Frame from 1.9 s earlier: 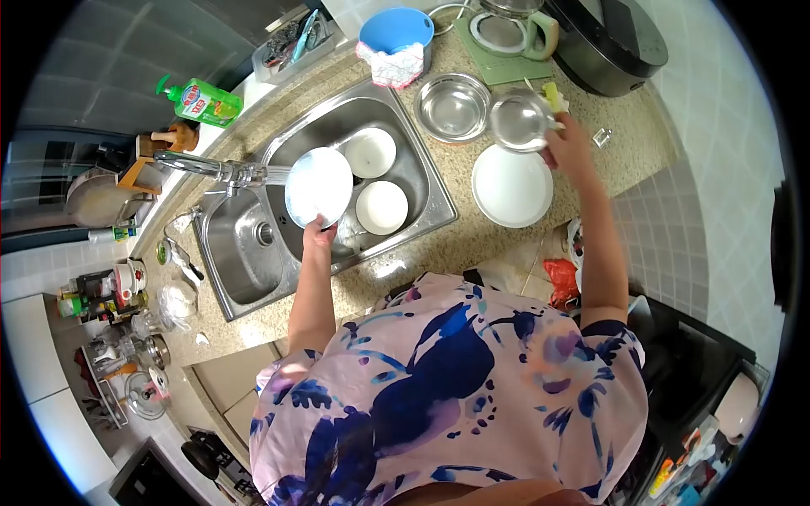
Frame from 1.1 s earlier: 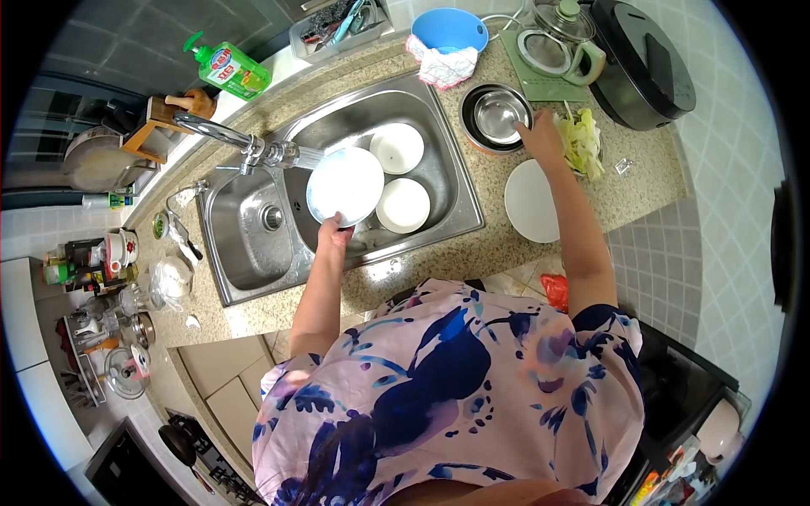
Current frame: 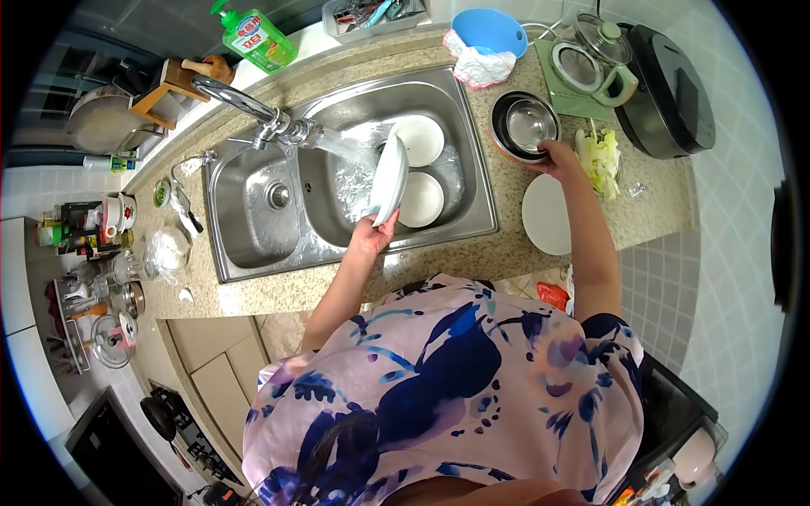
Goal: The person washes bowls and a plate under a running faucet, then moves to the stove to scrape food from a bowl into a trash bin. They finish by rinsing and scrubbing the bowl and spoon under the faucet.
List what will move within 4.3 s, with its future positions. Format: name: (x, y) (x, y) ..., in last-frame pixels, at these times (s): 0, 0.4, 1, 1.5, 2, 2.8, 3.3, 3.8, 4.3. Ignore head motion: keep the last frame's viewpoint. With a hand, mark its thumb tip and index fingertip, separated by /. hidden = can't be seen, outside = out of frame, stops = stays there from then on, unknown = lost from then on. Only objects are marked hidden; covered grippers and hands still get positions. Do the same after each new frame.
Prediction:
small steel bowl: (530, 124) (533, 123) (578, 123) (545, 121) (531, 123) stops
nested steel and orange bowls: (524, 128) (527, 127) (568, 122) (535, 123) (524, 126) stops
white plate with pale blue pattern: (390, 181) (416, 179) (487, 147) (498, 139) stops
white bowl with blue band: (418, 139) (418, 139) (418, 139) (418, 139) (418, 139) (418, 139) (418, 139) (409, 140) (328, 158)
left hand: (379, 211)/(391, 203) (400, 210)/(410, 207) (461, 161)/(459, 155) (479, 152)/(478, 149) (482, 148)/(483, 156) (370, 173)/(375, 174) (330, 146)/(344, 140) (318, 207)/(328, 205) (339, 201)/(343, 200)
right hand: (539, 143)/(535, 145) (541, 143)/(537, 144) (581, 144)/(574, 145) (551, 140)/(545, 144) (542, 141)/(539, 144) (538, 141)/(535, 139) (424, 166)/(438, 155) (421, 149)/(423, 143) (341, 147)/(340, 136)

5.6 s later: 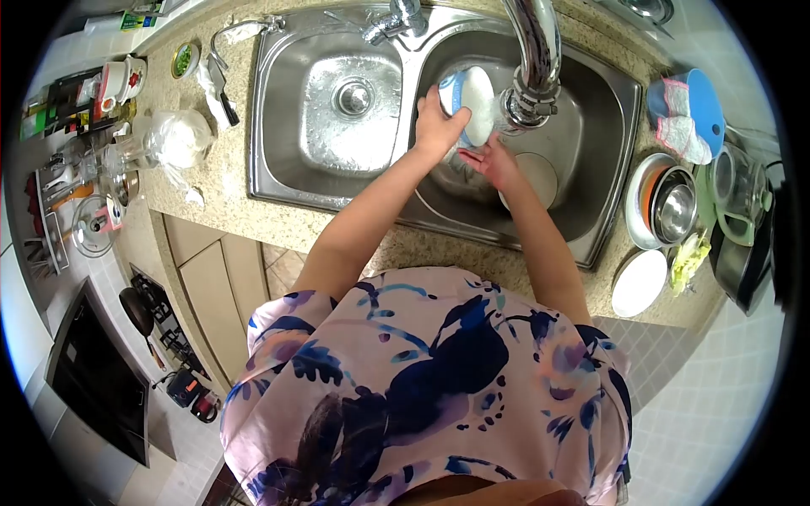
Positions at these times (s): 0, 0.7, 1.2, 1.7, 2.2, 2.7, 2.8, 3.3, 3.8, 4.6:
white bowl with blue band: (467, 106) (480, 121) (518, 139) (503, 127) (493, 132) (510, 152) (515, 159) (519, 147) (517, 149) (515, 142)
white dishcloth: hidden (496, 151) (501, 127) (496, 136) (519, 133) (479, 142) (482, 132) (502, 124) (516, 114) (488, 116)
left hand: (464, 113)/(432, 86) (462, 124)/(441, 91) (485, 155)/(487, 123) (477, 139)/(466, 103) (470, 140)/(463, 106) (476, 169)/(495, 159) (483, 174)/(499, 163) (491, 172)/(483, 132) (490, 171)/(487, 138) (484, 167)/(483, 122)
right hand: (477, 142)/(466, 136) (511, 157)/(510, 147) (484, 133)/(488, 111) (493, 139)/(497, 125) (515, 145)/(509, 137) (473, 154)/(467, 121) (482, 143)/(479, 113) (496, 124)/(504, 110) (507, 121)/(507, 105) (475, 127)/(471, 106)

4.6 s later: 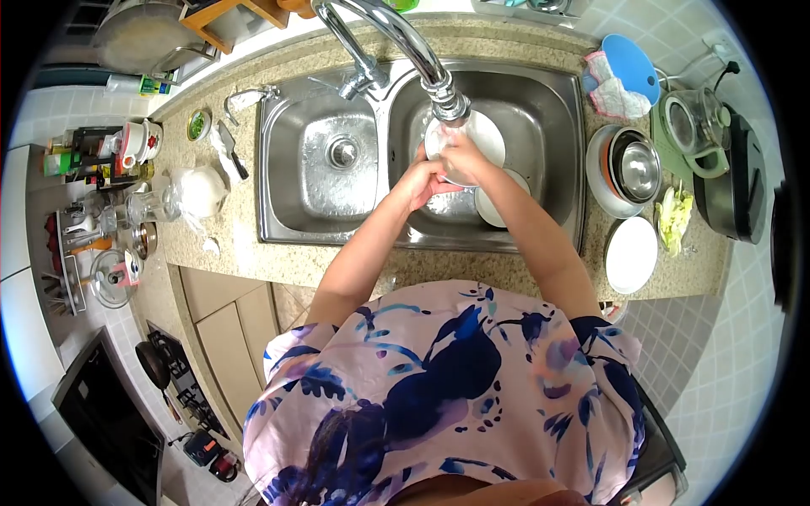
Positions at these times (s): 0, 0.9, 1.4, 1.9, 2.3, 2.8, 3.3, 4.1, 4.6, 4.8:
white bowl with blue band: (464, 147) (460, 150) (455, 142) (472, 135) (475, 138) (474, 131) (480, 136) (472, 147) (459, 143) (448, 142)
white dishcloth: (444, 137) (439, 148) (484, 179) (482, 183) (492, 172) (505, 159) (478, 117) hidden hidden hidden
left hand: (444, 173)/(440, 142) (437, 160)/(441, 149) (439, 163)/(424, 127) (451, 158)/(455, 142) (468, 162)/(470, 162) (460, 126)/(463, 116) (475, 164)/(481, 149) (463, 176)/(471, 161) (456, 133)/(462, 129) (444, 132)/(457, 131)
right hand: (437, 149)/(432, 134) (431, 163)/(421, 150) (480, 171)/(479, 161) (483, 160)/(475, 161) (501, 156)/(511, 137) (496, 163)/(510, 144) (464, 137)/(468, 127) (459, 99)/(452, 105) (455, 136)/(482, 119) (455, 118)/(462, 109)

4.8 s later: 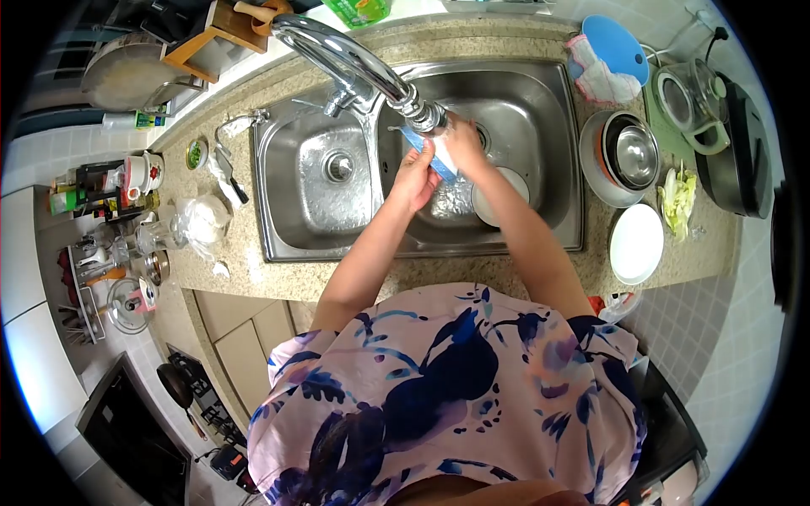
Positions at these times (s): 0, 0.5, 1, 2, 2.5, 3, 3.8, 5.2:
white dishcloth: hidden (473, 160) (480, 176) (488, 176) (490, 177) (454, 152) hidden (484, 166)
left hand: (427, 141)/(441, 138) (419, 146)/(432, 138) (424, 146)/(438, 139) (440, 148)/(441, 134) (425, 163)/(435, 149) (419, 164)/(425, 149) (447, 185)/(452, 170) (413, 167)/(418, 154)
right hand: (438, 125)/(444, 115) (457, 158)/(457, 147) (467, 151)/(460, 155) (444, 127)/(465, 112) (483, 127)/(487, 137) (463, 153)/(454, 146) (437, 113)/(445, 99) (471, 147)/(476, 149)

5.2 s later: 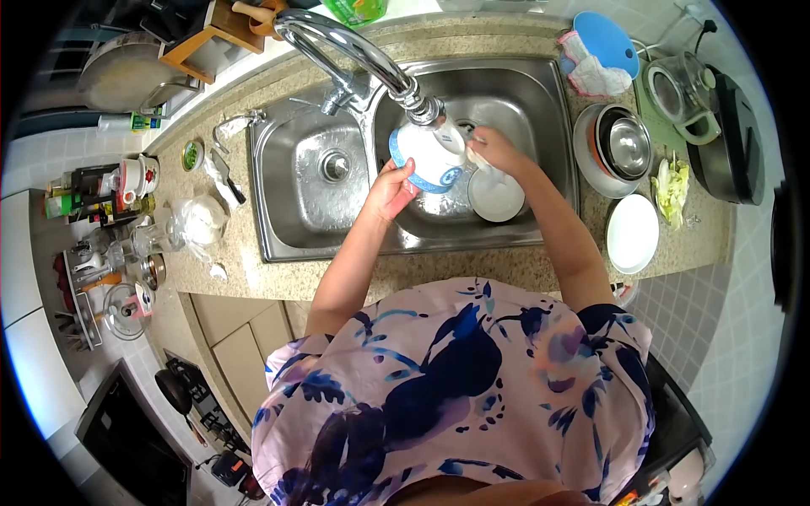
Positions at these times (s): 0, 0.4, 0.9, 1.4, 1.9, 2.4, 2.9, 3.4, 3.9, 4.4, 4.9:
white bowl with blue band: (428, 154) (431, 138) (452, 146) (416, 136) (402, 149) (445, 134) (445, 144) (458, 154) (453, 134) (449, 150) (445, 146)
white dishcloth: (481, 159) (424, 141) (500, 151) (434, 142) (430, 203) stops
left hand: (412, 161)/(416, 148) (438, 157)/(440, 138) (440, 171)/(445, 143) (432, 159)/(428, 137) (392, 165)/(388, 144) (436, 123)/(443, 115) (431, 145)/(433, 141) (467, 127)/(471, 117) (435, 159)/(426, 139) (430, 163)/(422, 145) (427, 170)/(429, 154)
right hand: (467, 142)/(472, 144) (427, 143)/(432, 134) (464, 113)/(450, 121) (427, 140)/(439, 137) (427, 191)/(430, 188) (468, 153)/(472, 116) (470, 163)/(473, 139) (486, 153)/(484, 130) (454, 159)/(448, 156) (426, 131)/(423, 109) (445, 169)/(439, 151)

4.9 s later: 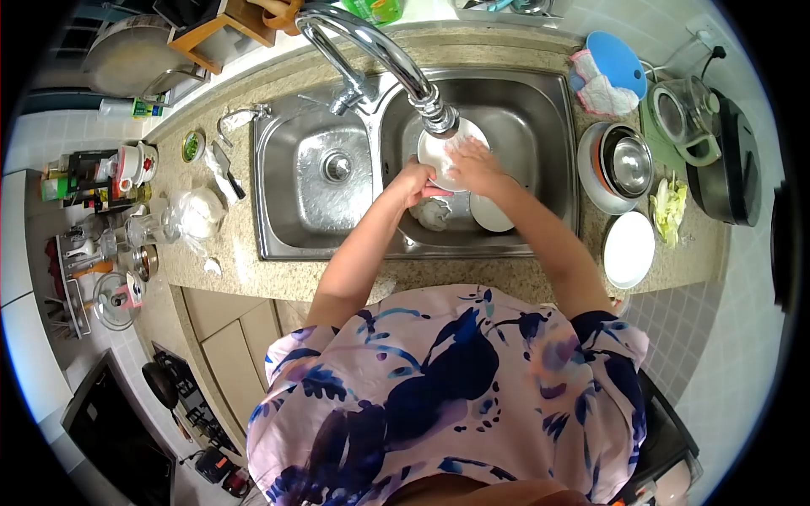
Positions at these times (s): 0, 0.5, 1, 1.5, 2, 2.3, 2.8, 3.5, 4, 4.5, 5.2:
white bowl with blue band: (452, 154) (444, 158) (451, 141) (461, 151) (451, 148) (446, 156) (452, 162) (436, 155) (459, 149) (474, 145) (454, 140)
left hand: (433, 177)/(435, 161) (421, 175)/(420, 158) (457, 151)/(462, 147) (447, 134)/(448, 129) (427, 162)/(414, 142) (419, 163)/(412, 146) (433, 184)/(440, 176) (429, 183)/(438, 179) (451, 179)/(459, 170) (445, 156)/(439, 128) (421, 156)/(420, 123)
right hand: (451, 177)/(445, 159) (471, 160)/(478, 148) (484, 153)/(487, 130) (488, 159)/(486, 140) (444, 155)/(435, 157) (436, 138)/(427, 128) (451, 192)/(439, 180) (468, 194)/(458, 189) (498, 215)/(489, 209) (492, 228)/(487, 221) (485, 239)/(478, 232)

